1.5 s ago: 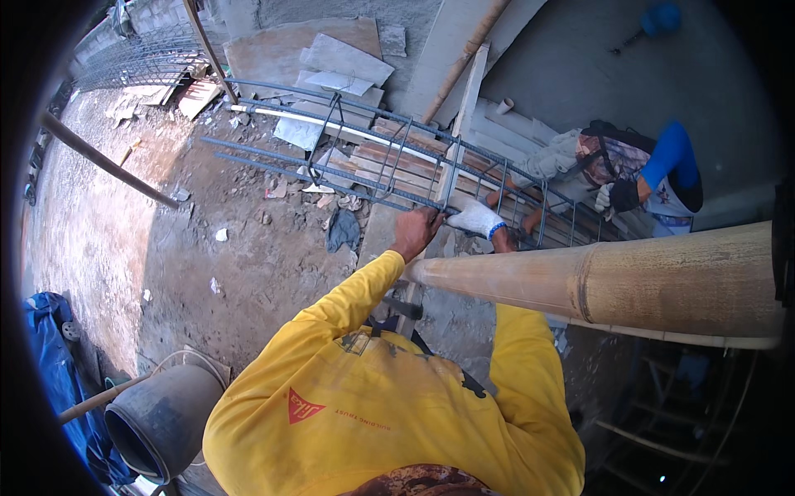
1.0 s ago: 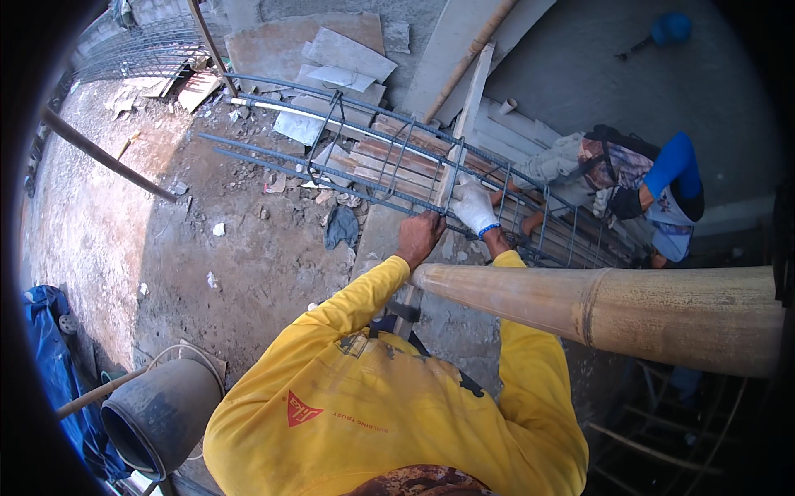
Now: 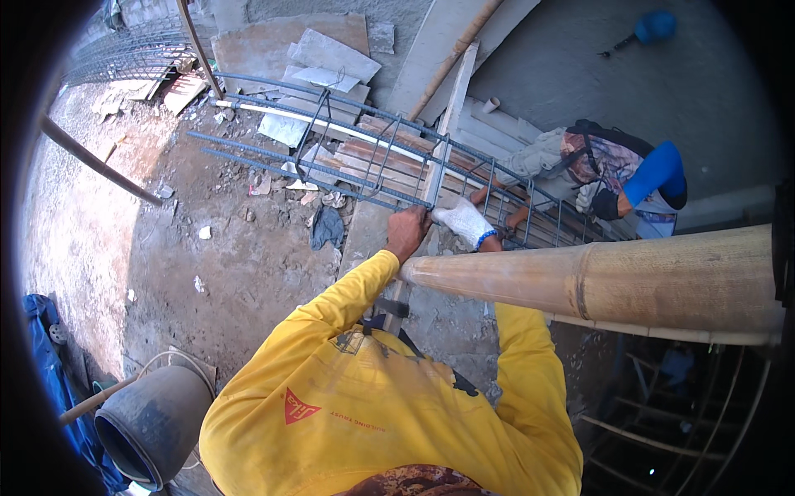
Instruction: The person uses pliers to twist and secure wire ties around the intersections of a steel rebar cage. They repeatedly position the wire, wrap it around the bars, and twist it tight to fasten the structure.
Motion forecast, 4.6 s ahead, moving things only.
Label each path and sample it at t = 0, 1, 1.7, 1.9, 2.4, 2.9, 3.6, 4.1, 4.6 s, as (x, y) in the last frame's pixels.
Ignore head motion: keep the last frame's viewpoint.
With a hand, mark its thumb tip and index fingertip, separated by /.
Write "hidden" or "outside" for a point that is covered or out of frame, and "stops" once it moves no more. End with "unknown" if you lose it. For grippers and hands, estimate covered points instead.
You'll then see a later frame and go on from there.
dark steel pliers: hidden hidden hidden hidden hidden hidden (566, 252) (485, 348) (497, 300)
short piece of tie wire: hidden hidden hidden hidden hidden hidden hidden (379, 210) (427, 194)
left hand: (430, 217)/(422, 216) (431, 194)/(433, 200) (434, 219)/(427, 213) (430, 219)/(427, 213) (432, 204)/(432, 200) (436, 183)/(432, 176) (346, 206)/(345, 199) (375, 211)/(377, 202) (428, 192)/(422, 191)
right hand: (436, 212)/(436, 214) (424, 209)/(435, 206) (438, 203)/(436, 204) (436, 202)/(435, 205) (446, 236)/(448, 230) (485, 240)/(496, 236) (554, 263)/(553, 257) (485, 346)/(482, 344) (499, 338)/(502, 322)

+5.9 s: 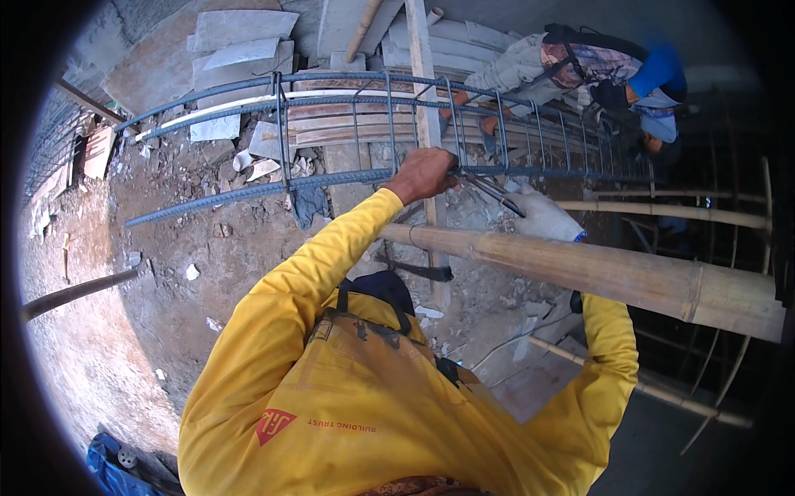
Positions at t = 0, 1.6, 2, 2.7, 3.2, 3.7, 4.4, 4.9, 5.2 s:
dark steel pliers: (491, 192) (519, 178) (518, 166) (525, 176) (531, 180) (536, 197) (526, 201) (524, 205) (518, 206)
left hand: (455, 186)/(449, 172) (506, 190)/(510, 174) (508, 179)/(509, 164) (521, 184)/(518, 173) (520, 182)/(519, 169) (518, 189)/(525, 173) (512, 196)/(510, 190) (505, 199)/(516, 184) (503, 196)/(514, 185)
right hand: (519, 217)/(506, 202) (535, 188)/(530, 168) (535, 165)/(530, 153) (540, 174)/(538, 166) (542, 179)/(539, 167) (539, 205)/(541, 191) (542, 208)/(541, 196) (523, 218)/(530, 203) (518, 218)/(524, 202)

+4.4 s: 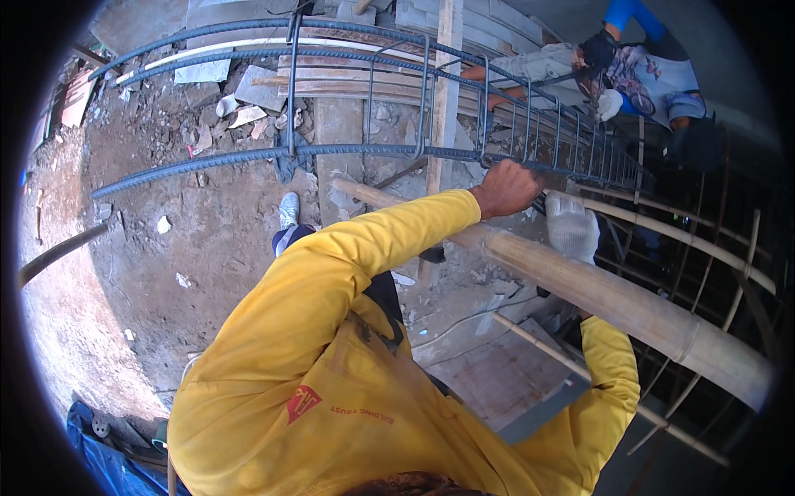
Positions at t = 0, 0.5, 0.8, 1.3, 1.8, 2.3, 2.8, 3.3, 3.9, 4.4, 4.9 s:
dark steel pliers: (540, 202) (537, 205) (529, 204) (540, 197) (525, 207) (516, 207) (530, 191) (511, 204) (513, 306) (478, 319) (450, 278)
short piece of tie wire: hidden hidden hidden hidden hidden hidden hidden hidden (427, 268) (486, 313) (475, 277)
left hand: (526, 193)/(524, 186) (519, 194)/(532, 181) (516, 190)/(529, 182) (525, 190)/(530, 184) (507, 199)/(512, 195) (504, 198)/(508, 195) (510, 185)/(513, 182) (492, 198)/(496, 190) (427, 270)/(432, 266) (483, 320)/(492, 313) (470, 285)/(470, 273)
right hand: (555, 213)/(556, 201) (534, 219)/(542, 203) (528, 217)/(536, 201) (544, 213)/(548, 203) (519, 222)/(528, 209) (511, 221)/(516, 212) (532, 205)/(545, 195) (507, 217)/(522, 202) (496, 316)/(487, 311) (457, 351)/(438, 327) (426, 305)/(444, 284)

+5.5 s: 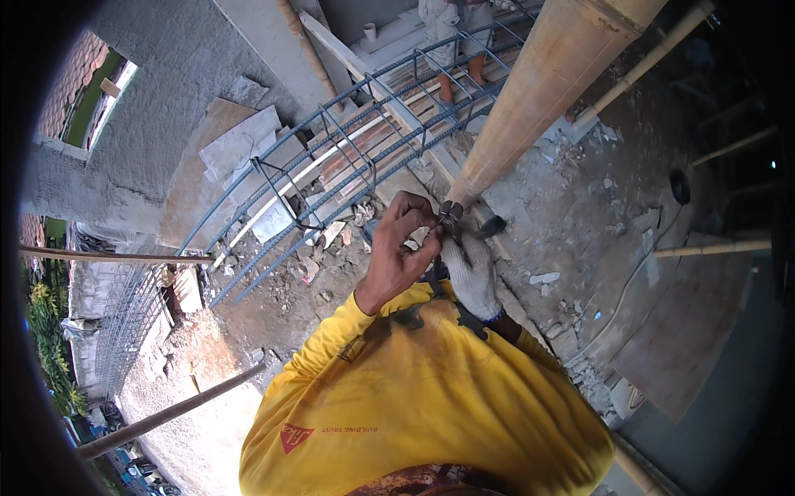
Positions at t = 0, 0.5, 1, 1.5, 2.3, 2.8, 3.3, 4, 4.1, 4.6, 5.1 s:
dark steel pliers: (450, 226) (498, 233) (579, 237) (540, 243) (514, 258) (527, 256) (374, 178) (345, 205) stops
short piece of tie wire: (441, 222) (364, 184) (371, 180) hidden hidden hidden hidden hidden hidden hidden hidden
left hand: (433, 235)/(432, 224) (330, 174)/(335, 178) (349, 175)/(354, 176) (367, 235)/(370, 233) (423, 254)/(429, 245) (452, 264)/(464, 256) (379, 283)/(377, 275) (397, 266)/(401, 258) (417, 260)/(422, 251) (483, 226)/(487, 217) (493, 229)/(490, 218)
right hand: (446, 238)/(442, 228) (531, 216)/(513, 206) (611, 229)/(600, 215) (527, 228)/(529, 233) (520, 234)/(515, 236) (517, 248)/(521, 241) (337, 189)/(346, 169) (428, 253)/(426, 242) (474, 250)/(475, 245) (499, 233)/(495, 234) (509, 247)/(505, 246)

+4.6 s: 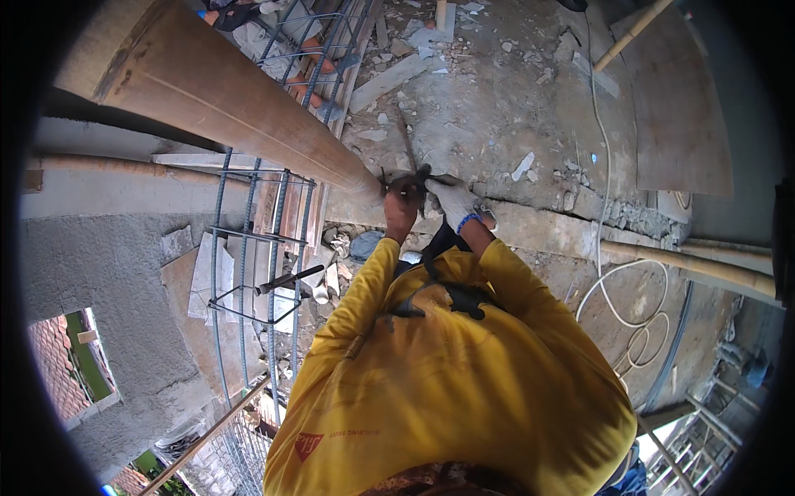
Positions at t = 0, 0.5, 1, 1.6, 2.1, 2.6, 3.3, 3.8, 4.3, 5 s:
left hand: (414, 188)/(411, 178) (422, 185)/(412, 178) (422, 185)/(412, 178) (431, 190)/(412, 177) stops
right hand: (429, 184)/(427, 187) (447, 188)/(444, 188) (431, 179)/(439, 174) (439, 187)/(444, 178) (444, 187)/(447, 180) (441, 181)/(456, 169) (435, 177)/(448, 168) stops

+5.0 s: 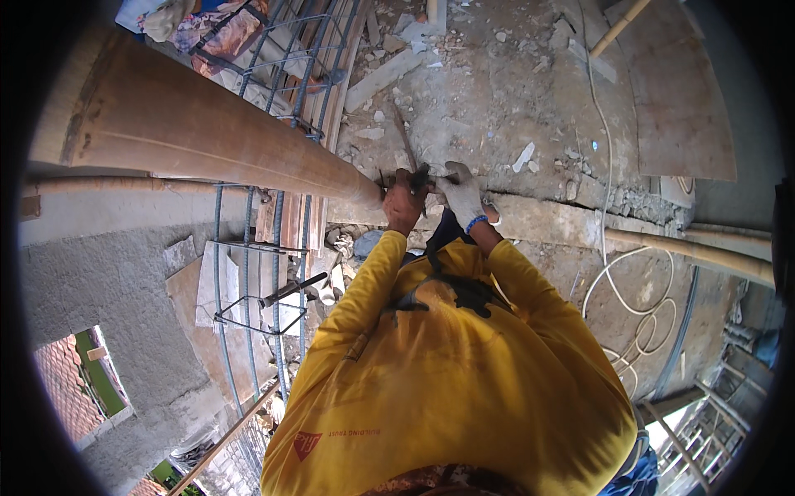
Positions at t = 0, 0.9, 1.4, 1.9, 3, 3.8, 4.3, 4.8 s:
long piece of tie wire: hidden hidden hidden (432, 177) (613, 201) (499, 234) (380, 226) (347, 333)
left hand: (431, 188)/(409, 176) (427, 190)/(411, 175) (433, 185)/(411, 174) (429, 180)/(417, 178) (605, 224)/(615, 173) (471, 338)/(468, 323) (405, 406)/(404, 401) (375, 357)/(358, 339)
right hand: (438, 178)/(446, 165) (440, 186)/(447, 165) (447, 184)/(449, 168) (442, 164)/(443, 146) (632, 207)/(628, 178) (545, 121)/(531, 123) (394, 180)/(376, 197) (344, 317)/(323, 329)

